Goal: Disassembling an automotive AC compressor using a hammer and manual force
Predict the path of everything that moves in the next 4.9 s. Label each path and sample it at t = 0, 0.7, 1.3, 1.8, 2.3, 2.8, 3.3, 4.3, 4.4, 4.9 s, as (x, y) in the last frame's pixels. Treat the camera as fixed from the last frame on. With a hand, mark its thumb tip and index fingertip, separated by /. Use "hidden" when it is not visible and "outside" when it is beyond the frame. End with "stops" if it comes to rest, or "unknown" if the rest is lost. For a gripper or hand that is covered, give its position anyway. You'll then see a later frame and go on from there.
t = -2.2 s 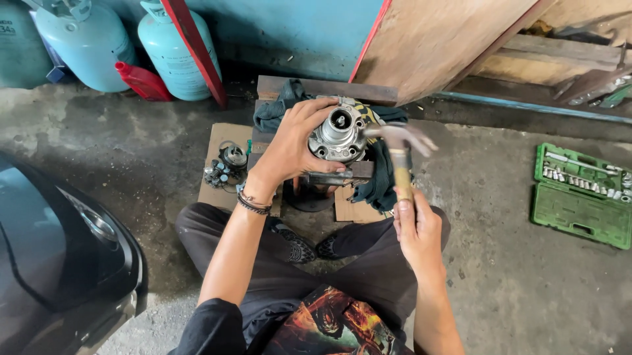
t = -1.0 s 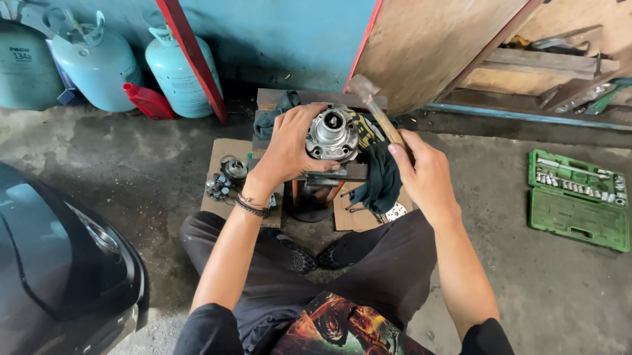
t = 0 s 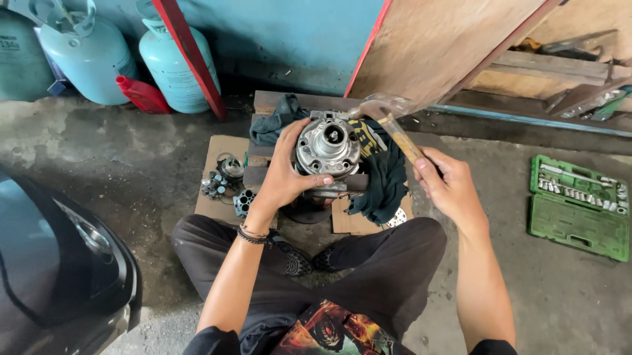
claw hammer with wooden handle: (399, 136) (391, 123) (352, 150) (356, 166) (365, 167) (424, 163) (485, 206) (415, 196) (393, 181) (384, 171)
silver metal AC compressor: (327, 151) (325, 149) (321, 158) (316, 159) (315, 156) (323, 149) (313, 147) (311, 152) stops
left hand: (336, 186)/(310, 120) (333, 187)/(308, 120) (318, 180)/(301, 125) (317, 183)/(300, 126) (318, 182)/(300, 125) (319, 178)/(300, 122) (318, 184)/(309, 108) (311, 183)/(316, 116) (311, 183)/(318, 113) (312, 190)/(319, 116)
right hand: (422, 160)/(410, 154) (412, 148)/(398, 147) (375, 177)/(373, 164) (376, 199)/(374, 188) (379, 197)/(376, 186) (429, 199)/(422, 201) (482, 234)/(475, 221) (425, 226)/(421, 211) (403, 214)/(403, 196) (397, 201)/(398, 185)

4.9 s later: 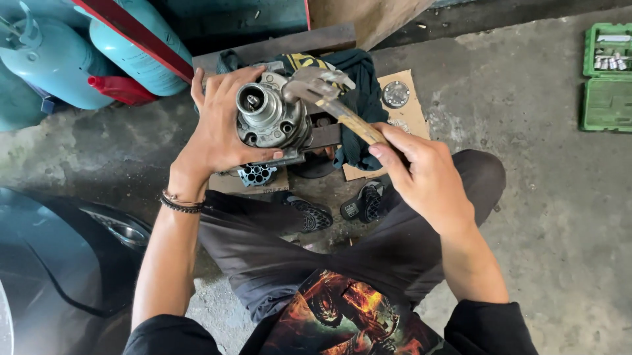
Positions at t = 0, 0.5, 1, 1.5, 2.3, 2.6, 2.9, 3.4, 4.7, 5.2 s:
claw hammer with wooden handle: (350, 118) (362, 97) (344, 102) (366, 116) stops
silver metal AC compressor: (271, 118) (270, 118) (269, 121) (259, 128) (243, 115) (247, 117) (244, 114) stops
left hand: (283, 158)/(266, 70) (283, 158)/(264, 74) (284, 106)/(262, 88) (246, 113)/(233, 104) (204, 88)/(219, 75) (239, 121)/(230, 72) (234, 117)/(227, 70) (232, 105)/(226, 63) (235, 119)/(230, 74) (233, 129)/(229, 77)
right hand: (375, 151)/(373, 131) (373, 126)/(380, 103) (349, 139)/(361, 108) (276, 181)/(296, 103) (251, 170)/(289, 100) (256, 171)/(295, 106) (254, 168)/(292, 103) (247, 155)/(287, 94) (247, 156)/(291, 98) (246, 155)/(290, 92)

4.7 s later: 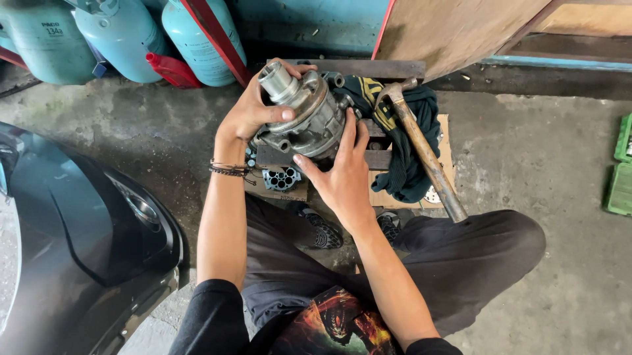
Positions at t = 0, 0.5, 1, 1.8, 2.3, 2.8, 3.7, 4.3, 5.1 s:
silver metal AC compressor: (305, 114) (303, 116) (306, 120) (313, 120) (317, 120) (321, 130) (327, 139) (339, 166) (345, 169)
left hand: (296, 122)/(298, 78) (294, 131)/(298, 81) (290, 135)/(300, 83) (301, 143)/(311, 86) (322, 158)/(315, 91) (335, 172)/(321, 99) (326, 188)/(328, 111) (337, 215)/(348, 154) (336, 211)/(357, 155)
right hand: (295, 159)/(351, 111) (296, 158)/(350, 105) (294, 161)/(352, 112) (301, 162)/(357, 109) (304, 168)/(357, 117) (314, 176)/(358, 123) (314, 179)/(366, 110) (339, 179)/(381, 126) (343, 174)/(385, 129)

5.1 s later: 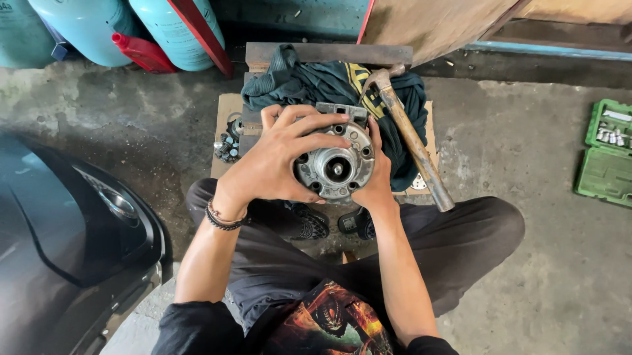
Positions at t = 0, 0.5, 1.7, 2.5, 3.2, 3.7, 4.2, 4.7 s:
left hand: (326, 201)/(349, 144) (321, 204)/(346, 148) (336, 209)/(352, 155) (329, 211)/(355, 166) (320, 211)/(360, 167) (328, 210)/(354, 164) (332, 207)/(349, 160) (336, 203)/(346, 158)
right hand: (331, 164)/(373, 117) (327, 171)/(369, 120) (335, 175)/(373, 125) (336, 173)/(371, 123) (335, 174)/(370, 122) (335, 176)/(365, 121) (339, 172)/(363, 121) (336, 176)/(363, 122)

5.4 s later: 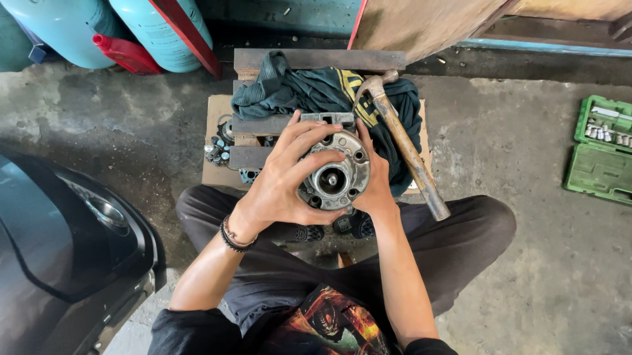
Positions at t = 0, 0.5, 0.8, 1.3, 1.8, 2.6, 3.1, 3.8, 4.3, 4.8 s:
left hand: (338, 209)/(343, 160) (347, 207)/(348, 158) (350, 211)/(316, 130) (346, 211)/(318, 135) (340, 215)/(318, 143) (329, 213)/(300, 128) (355, 203)/(305, 139) (349, 204)/(317, 127) (362, 199)/(329, 127) (359, 196)/(332, 126)
right hand: (331, 175)/(359, 122) (331, 174)/(363, 120) (331, 173)/(364, 118) (333, 171)/(369, 115) (332, 175)/(369, 119) (337, 167)/(373, 117) (336, 164)/(372, 114) stops

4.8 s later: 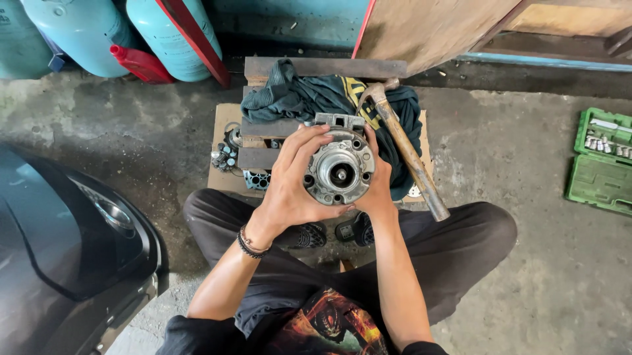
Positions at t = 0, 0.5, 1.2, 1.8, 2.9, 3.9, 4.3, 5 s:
silver metal AC compressor: (338, 165) (337, 168) (335, 170) (338, 145) (333, 140) (328, 136) stops
left hand: (357, 201)/(332, 135) (356, 204)/(332, 137) (358, 205)/(328, 144) (345, 189)/(355, 99) (348, 147)/(344, 117) (346, 120)/(338, 97) (350, 127)/(344, 104) (358, 135)/(348, 101)
right hand: (333, 170)/(368, 126) (334, 170)/(367, 127) (334, 172)/(365, 125) (333, 171)/(363, 116) (313, 179)/(357, 104) (319, 179)/(348, 115) (320, 178)/(349, 121) (320, 182)/(350, 129)

